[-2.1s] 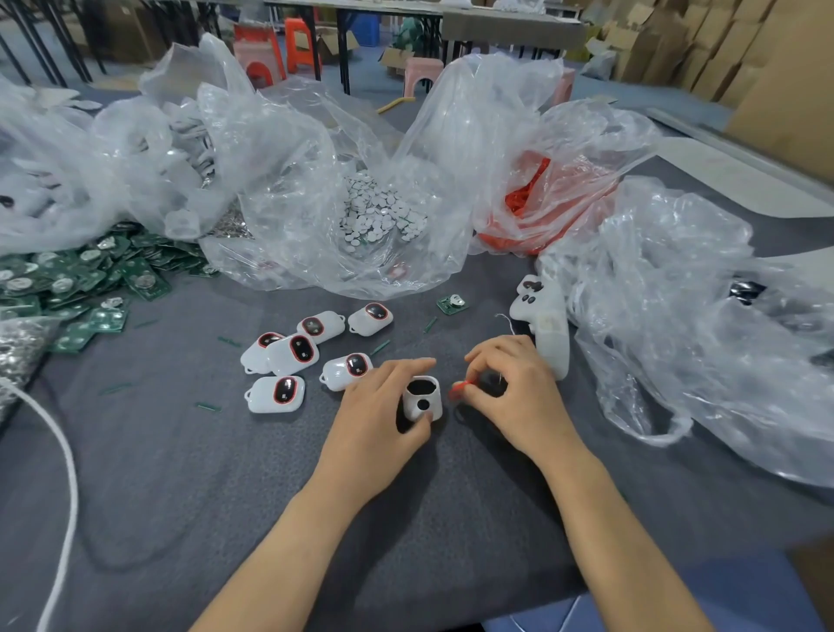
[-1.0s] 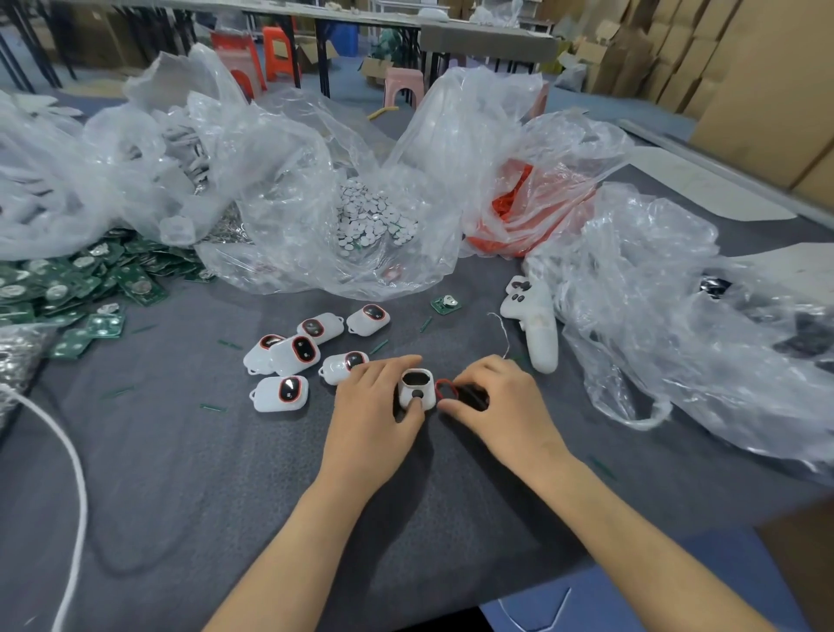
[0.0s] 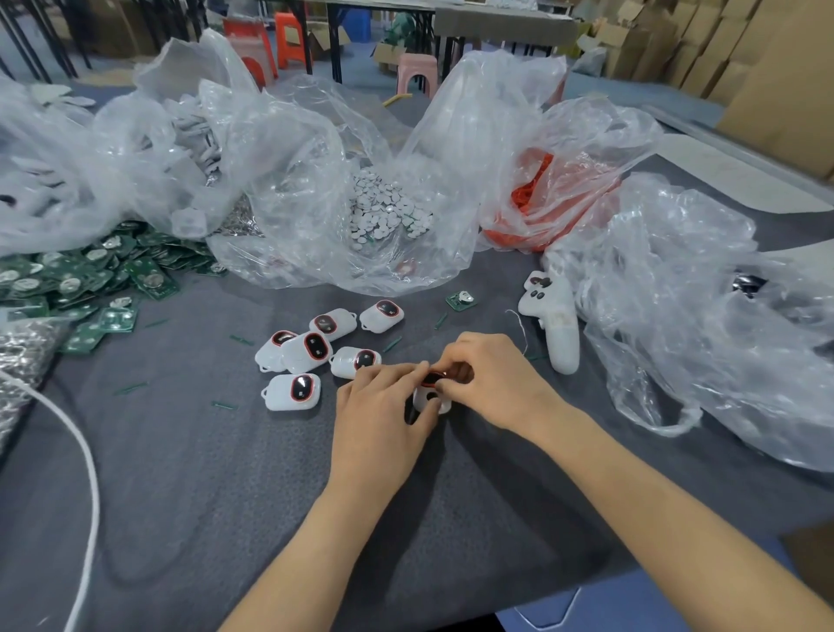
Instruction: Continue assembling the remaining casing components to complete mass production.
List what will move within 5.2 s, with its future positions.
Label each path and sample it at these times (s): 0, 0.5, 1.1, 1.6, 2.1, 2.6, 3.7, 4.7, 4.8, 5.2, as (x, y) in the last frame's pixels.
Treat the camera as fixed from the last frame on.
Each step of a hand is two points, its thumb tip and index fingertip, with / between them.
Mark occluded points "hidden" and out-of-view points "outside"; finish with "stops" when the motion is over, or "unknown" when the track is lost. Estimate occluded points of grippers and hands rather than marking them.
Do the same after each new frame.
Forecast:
white plastic casing shell: (433, 397) (437, 399) (430, 393) (431, 393) (431, 395) (438, 399) (439, 400) (433, 407) (437, 407) (460, 387)
red oval trim ring: (439, 377) (443, 377) (434, 377) (433, 379) (434, 381) hidden (431, 381) (426, 395) (432, 393) (457, 384)
left hand: (433, 397)/(428, 358) (430, 395)/(433, 351) (431, 401)/(416, 334) (437, 397)/(421, 346) (437, 402)/(423, 366) (433, 412)/(427, 379) (433, 414)/(434, 386) (449, 423)/(430, 366) (448, 426)/(440, 369) (475, 399)/(484, 342)
right hand: (433, 376)/(431, 366) (439, 381)/(434, 372) (431, 383)/(430, 366) (438, 383)/(433, 367) (432, 385)/(430, 370) (430, 385)/(430, 374) (444, 382)/(439, 375) (469, 360)/(464, 356) (584, 272)/(580, 269) (722, 304)/(737, 298)

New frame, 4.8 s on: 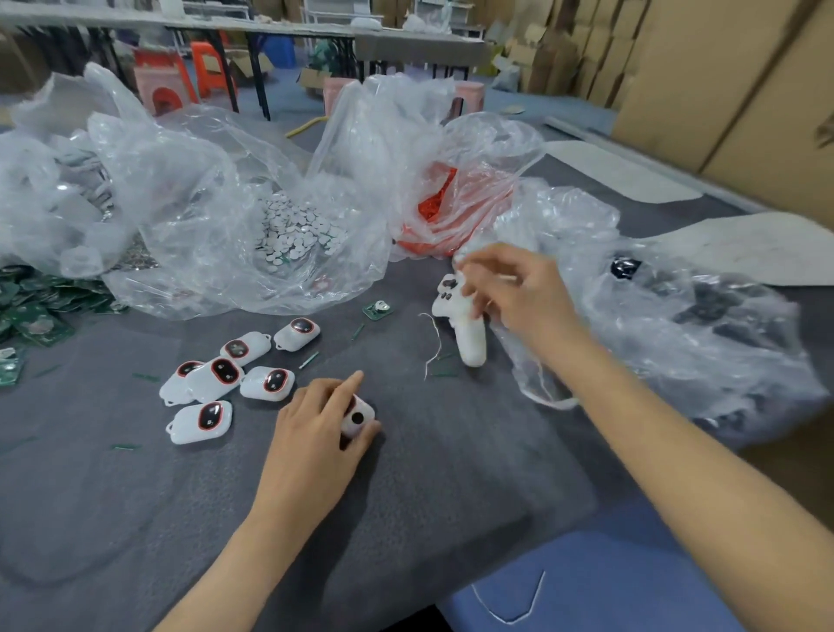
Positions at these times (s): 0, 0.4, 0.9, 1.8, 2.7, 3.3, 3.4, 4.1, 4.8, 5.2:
white plastic casing shell: (357, 416) (376, 393) (359, 387) (334, 368) (335, 379) (353, 379) (354, 379) (354, 380) (343, 352) (315, 341)
red oval trim ring: (349, 402) (372, 391) (351, 383) hidden hidden hidden hidden hidden hidden hidden
black oval lens cover: hidden hidden hidden (373, 349) (370, 363) (364, 371) (363, 372) (362, 373) (347, 349) (312, 335)
left hand: (369, 433)/(357, 378) (391, 402)/(393, 347) (374, 380)/(365, 343) (339, 355)/(353, 326) (347, 380)/(342, 331) (370, 384)/(374, 361) (368, 382)/(371, 363) (369, 383)/(359, 376) (353, 354)/(365, 349) (314, 341)/(331, 331)
right hand: (468, 271)/(461, 268) (610, 287)/(623, 280) (605, 293)/(595, 290) (379, 354)/(377, 341) (368, 374)/(372, 352) (366, 371)/(373, 364) (363, 371)/(379, 362) (363, 371)/(364, 357) (353, 337)/(346, 328) (343, 228)/(328, 226)

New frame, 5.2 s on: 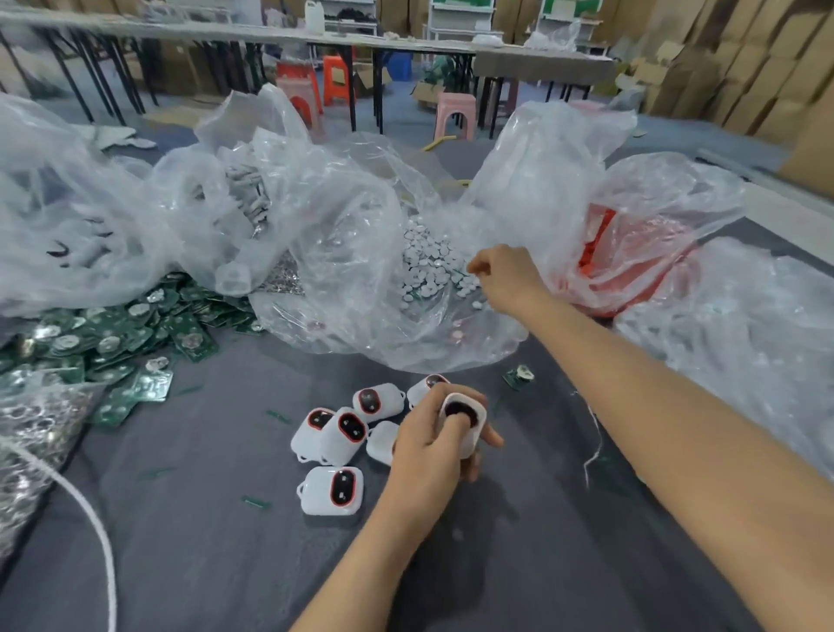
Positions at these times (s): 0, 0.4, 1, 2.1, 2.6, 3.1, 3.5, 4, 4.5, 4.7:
white plastic casing shell: (463, 421) (457, 409) (477, 421) (481, 457) (492, 459) (497, 466) (491, 463) (495, 458) stops
black oval lens cover: (460, 413) (460, 403) (465, 405) (460, 439) (474, 442) (477, 452) stops
left hand: (462, 422)/(483, 412) (463, 407)/(479, 407) (465, 408)/(465, 405) (461, 434)/(466, 431) (474, 438)/(483, 429) (481, 455)/(490, 440) (481, 456)/(480, 420) (508, 471)/(488, 421) stops
right hand: (488, 274)/(468, 268) (462, 288)/(463, 294) (496, 352)/(509, 355) (486, 450)/(497, 451) (501, 443)/(518, 442) (499, 446)/(491, 442) (495, 446)/(494, 448) (487, 425)/(507, 412) (550, 294)/(544, 291) (545, 297)/(540, 295)

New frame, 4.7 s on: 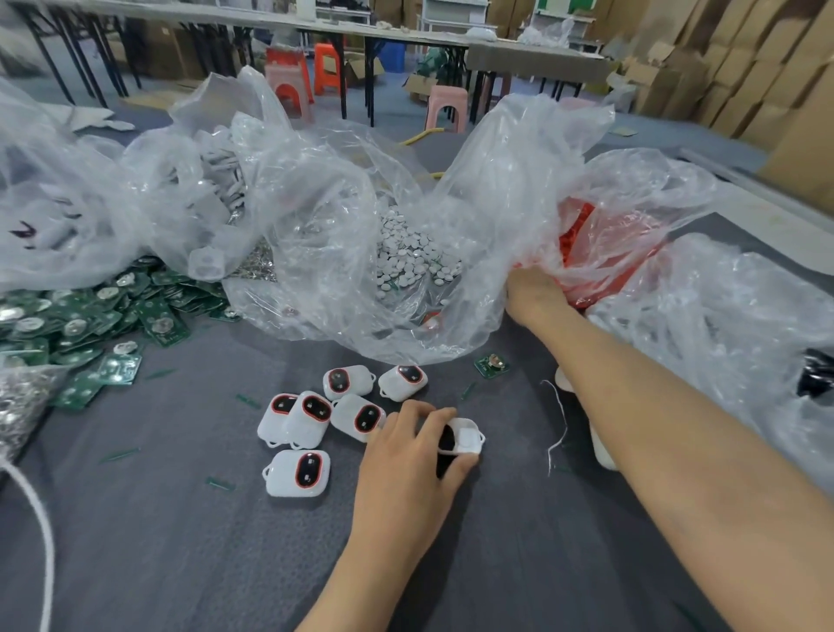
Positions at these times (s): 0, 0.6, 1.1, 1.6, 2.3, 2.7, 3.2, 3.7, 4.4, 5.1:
white plastic casing shell: (460, 438) (459, 449) (459, 449) (459, 449) (459, 449) (459, 449) (465, 461) (461, 463) (462, 458) (454, 456)
black oval lens cover: (447, 438) hidden hidden (453, 447) (453, 447) (453, 447) (454, 465) hidden hidden hidden
translucent plastic insert: hidden (498, 346) (464, 426) (465, 428) (455, 425) (479, 423) (463, 452) (459, 457) (461, 457) (453, 456)
left hand: (476, 450)/(458, 409) (458, 423)/(439, 376) (442, 416)/(460, 416) (443, 416)/(442, 389) (438, 416)/(444, 423) (449, 479)/(453, 391) (461, 476)/(454, 391) (466, 479)/(455, 401) (468, 479)/(446, 452) (341, 413)/(330, 380)
right hand: (521, 288)/(516, 287) (517, 349)/(521, 353) (476, 428)/(477, 433) (488, 425)/(485, 422) (467, 432)/(467, 427) (495, 415)/(493, 409) (479, 433)/(474, 428) (472, 439)/(465, 437) (474, 443)/(470, 433) (470, 443)/(465, 442)

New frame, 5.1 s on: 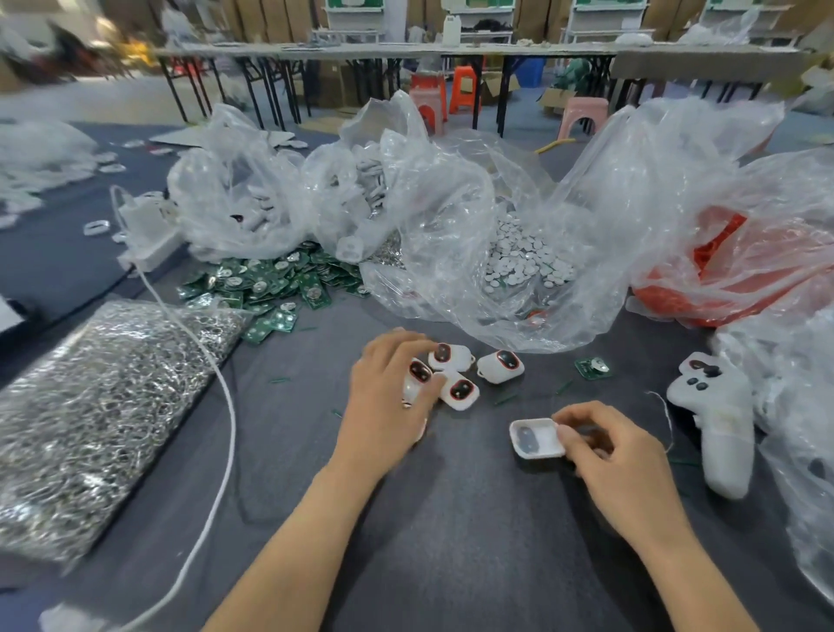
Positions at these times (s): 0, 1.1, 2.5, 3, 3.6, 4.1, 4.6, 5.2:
white plastic casing shell: (538, 438) (526, 448) (520, 444) (520, 440) (519, 443) (520, 446) (521, 443) (539, 446)
translucent plastic insert: (537, 438) (525, 447) (517, 443) (517, 439) (519, 441) (520, 443) (521, 441) hidden
green circuit board with coin battery: hidden hidden (565, 421) (558, 413) (583, 446) (599, 437) (575, 417) (546, 440)
left hand: (440, 377)/(434, 348) (308, 309)/(314, 307) (542, 468)/(546, 424) (542, 467)/(545, 412) (510, 456)/(555, 426) (524, 410)/(531, 424) (554, 465)/(517, 391) (552, 473)/(545, 399)
right hand: (556, 431)/(551, 427) (562, 424)/(554, 426) (552, 425)/(575, 418) (569, 416)/(572, 399) (579, 449)/(577, 428) (595, 441)/(600, 423) (587, 415)/(582, 394) (564, 418)/(550, 410)

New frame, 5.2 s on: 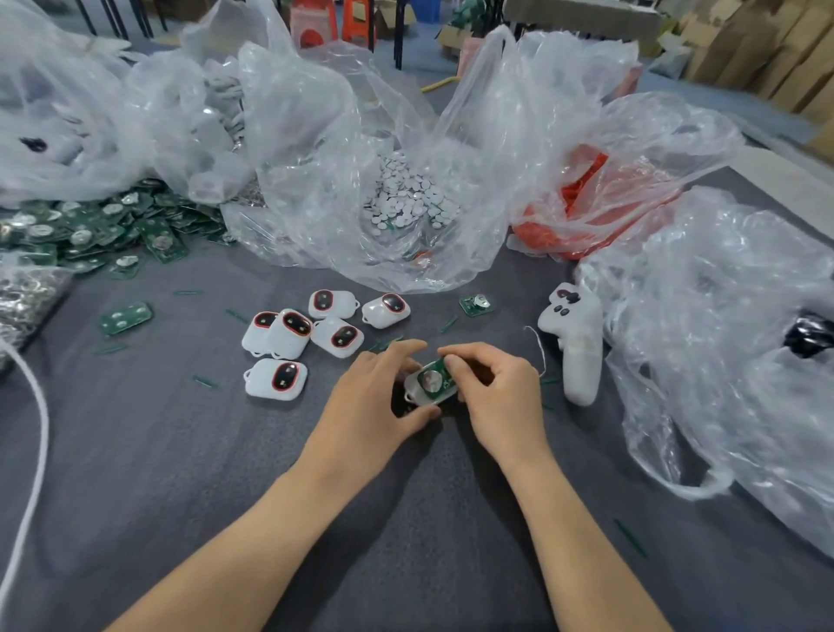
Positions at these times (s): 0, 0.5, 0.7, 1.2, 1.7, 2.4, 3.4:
white plastic casing shell: (427, 386) (425, 389) (423, 390) (428, 392) (443, 368) (436, 374) (437, 386)
left hand: (440, 410)/(432, 339) (440, 412)/(435, 345) (442, 412)/(425, 383) (441, 414)/(413, 395) (446, 400)/(424, 380) (429, 376)/(439, 364) (435, 387)/(444, 367)
right hand: (451, 356)/(438, 350) (440, 363)/(432, 354) (437, 367)/(434, 365) (436, 369)/(435, 362) (444, 362)/(449, 333) (436, 365)/(440, 351) (440, 362)/(437, 368)

